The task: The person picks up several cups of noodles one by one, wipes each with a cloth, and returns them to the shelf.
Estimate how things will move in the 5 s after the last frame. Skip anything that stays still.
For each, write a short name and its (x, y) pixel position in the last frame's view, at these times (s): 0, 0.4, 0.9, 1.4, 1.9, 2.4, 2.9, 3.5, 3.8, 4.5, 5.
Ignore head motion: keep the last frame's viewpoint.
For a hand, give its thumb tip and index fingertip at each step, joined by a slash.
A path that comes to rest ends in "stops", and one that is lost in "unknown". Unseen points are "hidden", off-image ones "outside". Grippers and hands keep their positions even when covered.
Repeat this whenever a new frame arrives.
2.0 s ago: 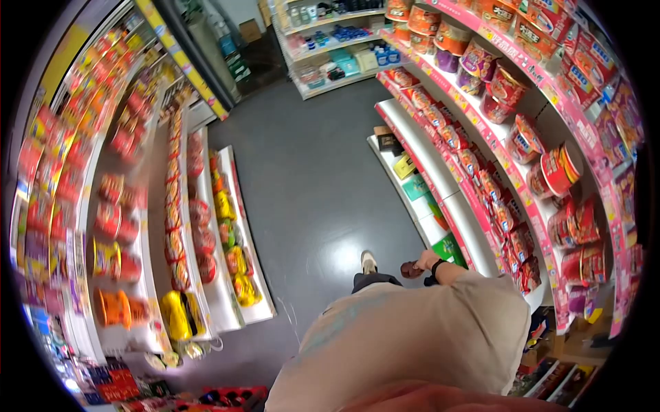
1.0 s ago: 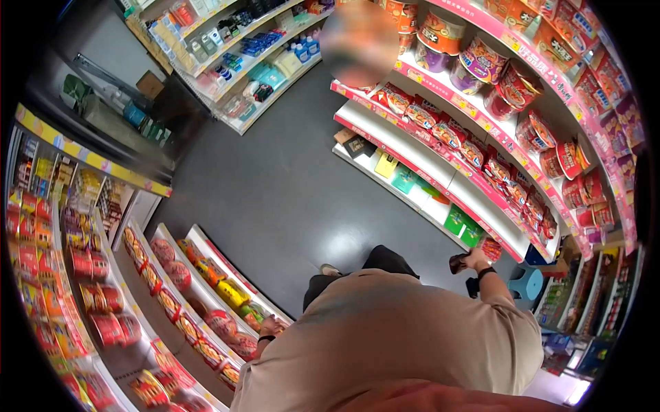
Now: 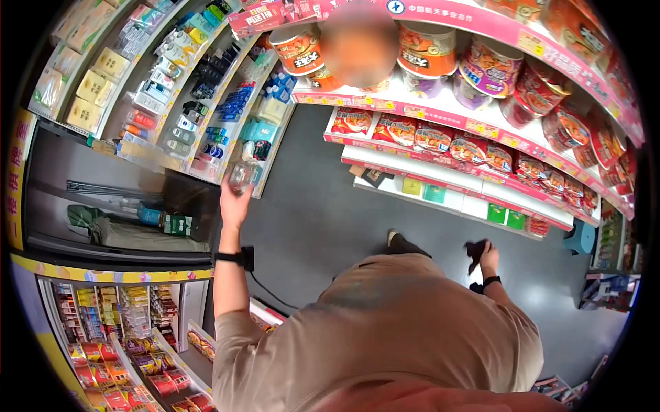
brown cloth: (475, 253) (462, 205) (433, 265) (410, 300) (354, 254) (302, 168) (327, 172) (361, 177) (382, 187) (388, 198) (422, 188)
orange noodle cup: (299, 49) (299, 49) (304, 50) (300, 46) (264, 91) (300, 164) (329, 156) (345, 153) (352, 183) (355, 163) (378, 177)
left hand: (252, 187)/(229, 176) (285, 102)/(252, 76) (299, 52)/(285, 28) (295, 44)/(272, 26) (225, 87)/(252, 71) (263, 162)/(298, 134) (316, 174)/(313, 134) (326, 167)/(337, 130) (336, 177)/(347, 139) (331, 141)/(354, 132) (340, 173)/(370, 134)
right hand: (488, 242)/(487, 246) (497, 213)/(487, 208) (456, 300)/(466, 275) (401, 360)/(436, 325) (323, 299)/(381, 259) (291, 206)/(298, 164) (301, 189)/(324, 167) (334, 181)/(361, 180) (364, 171)/(363, 168) (380, 180)/(387, 165) (397, 181)/(411, 158)

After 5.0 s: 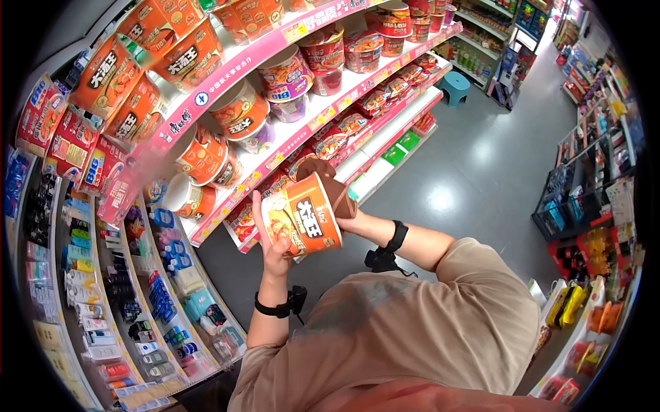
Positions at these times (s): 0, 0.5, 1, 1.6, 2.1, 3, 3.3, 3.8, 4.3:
brown cloth: (332, 187) (317, 187) (317, 199) (332, 196) (313, 180) (307, 240) (312, 206) (339, 201) (324, 209)
orange noodle cup: (301, 216) (286, 212) (277, 212) (255, 228) (241, 230) (259, 225) (266, 218) (287, 224) (286, 207)
left hand: (277, 235)/(265, 196) (247, 222)/(263, 196) (237, 226)/(249, 200) (217, 249)/(228, 222) (202, 256)/(215, 224) (245, 245)/(233, 218) (252, 240)/(233, 214) (299, 243)/(253, 207) (313, 231)/(262, 214)
right hand: (314, 203)/(304, 182) (309, 207)/(301, 190) (307, 209)/(297, 193) (347, 186)/(318, 182) (348, 139)/(301, 154) (289, 217)/(275, 205) (292, 178)/(268, 186) (328, 166)/(299, 177) (325, 170)/(301, 185)

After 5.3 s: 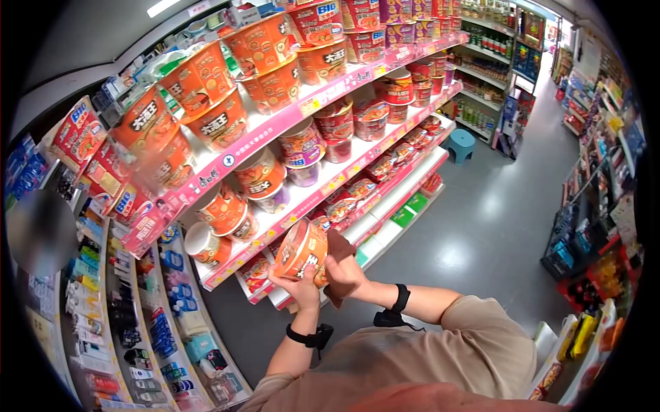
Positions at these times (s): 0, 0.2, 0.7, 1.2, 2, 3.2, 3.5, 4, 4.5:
brown cloth: (339, 263) (345, 245) (332, 271) (335, 249) (356, 291) (405, 288) (396, 276) (393, 287) (337, 284)
orange noodle cup: (303, 253) (295, 254) (282, 247) (286, 265) (272, 285) (251, 271) stops
orange noodle cup: (208, 245) (208, 245) (208, 245) (208, 245) (208, 245) (208, 245) (208, 245) (199, 247) (291, 303)
left hand: (305, 264)/(277, 260) (281, 269)/(280, 256) (306, 274)/(258, 273) (325, 282)/(272, 286) (290, 289)/(261, 292) (229, 298)/(219, 299) (211, 264)/(173, 243) (203, 249)/(180, 231) (300, 323)/(247, 289)
right hand: (327, 260)/(326, 239) (326, 254)/(315, 240) (335, 229)/(293, 236) (326, 240)/(318, 239) (358, 267)/(347, 277) (421, 261)/(413, 268) (408, 250)/(404, 260) (405, 259)/(398, 268) (355, 321)/(337, 314)

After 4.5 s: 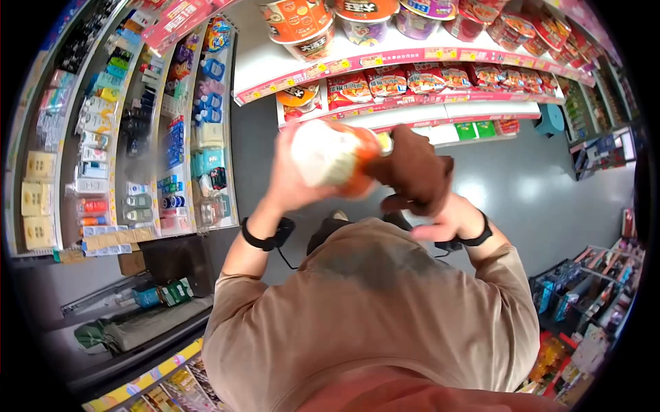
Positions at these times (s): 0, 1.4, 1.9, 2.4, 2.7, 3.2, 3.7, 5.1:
brown cloth: (415, 170) (415, 126) (431, 102) (394, 126) (371, 117) (382, 127) (401, 135) (400, 137)
orange noodle cup: (335, 158) (377, 145) (373, 137) (373, 148) (357, 141) (365, 162) (379, 165) (361, 129)
left hand: (335, 188)/(290, 118) (371, 170)/(342, 98) (355, 155)/(329, 91) (362, 158)/(336, 104) (352, 146)/(340, 105) (357, 150)/(352, 116) (367, 162)/(357, 134) (329, 131)/(325, 109)
right hand: (410, 231)/(391, 206) (435, 110)/(423, 116) (472, 124)/(460, 44) (375, 104)/(371, 111) (372, 101)/(369, 97) (374, 117)/(372, 103) (379, 107)/(370, 122) (386, 124)/(371, 115)

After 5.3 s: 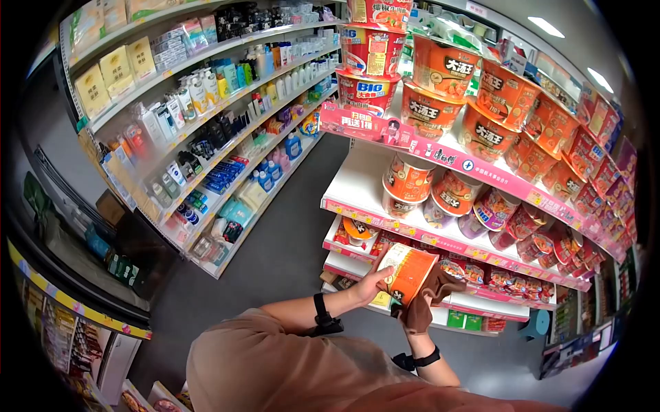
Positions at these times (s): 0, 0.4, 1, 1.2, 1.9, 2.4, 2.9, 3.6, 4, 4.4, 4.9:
brown cloth: (430, 296) (423, 300) (430, 288) (422, 286) (446, 269) (416, 297) (439, 285) (403, 310) (424, 303) (418, 302) (409, 294)
orange noodle cup: (406, 273) (407, 273) (400, 275) (393, 264) (411, 269) (401, 266) (402, 286) (398, 271) (390, 295) (387, 303) (382, 308)
left hand: (390, 269)/(396, 257) (394, 260)/(394, 245) (385, 263)/(391, 243) (375, 259)/(376, 234) (392, 286)/(380, 257) (398, 285)/(388, 237) (394, 289)/(385, 251) (387, 263)/(382, 248) (379, 293)/(388, 273) (377, 299)/(389, 279) (371, 310)/(388, 278)
right hand: (401, 304)/(410, 286) (413, 285)/(415, 272) (403, 273)/(412, 259) (403, 267)/(414, 249) (444, 251)/(432, 248) (430, 271)/(429, 258) (434, 258)/(422, 256) (437, 274)/(422, 262) (412, 285)/(411, 274) (416, 268)/(390, 283) (397, 268)/(379, 282)

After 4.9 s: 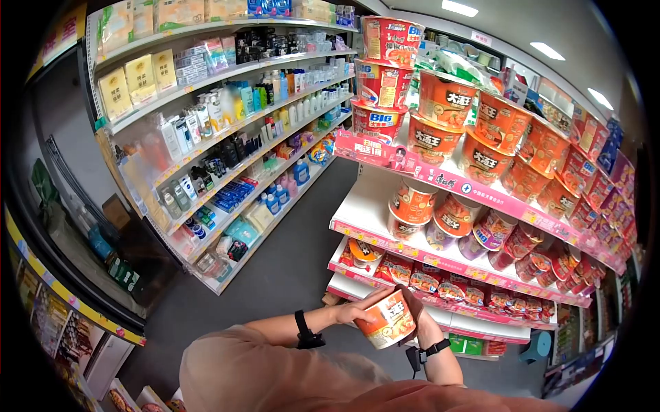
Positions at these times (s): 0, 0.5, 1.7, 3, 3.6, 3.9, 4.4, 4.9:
brown cloth: (411, 309) (401, 308) (416, 325) outside (437, 411) outside outside outside
orange noodle cup: (386, 318) (378, 319) (408, 298) (412, 268) stops
orange noodle cup: (412, 201) (412, 201) (412, 201) (412, 201) (412, 201) (412, 201) (414, 199) (337, 229)
left hand: (375, 320)/(392, 292) (376, 311)/(390, 289) (392, 308)/(394, 283) (415, 281)/(415, 262) (399, 297)/(392, 280) (414, 230)/(396, 198) (428, 205)/(407, 176) (327, 217)/(339, 213)
right hand: (400, 285)/(383, 298) (388, 314)/(390, 298) (429, 302)/(413, 299) outside (456, 407)/(447, 403) outside outside outside

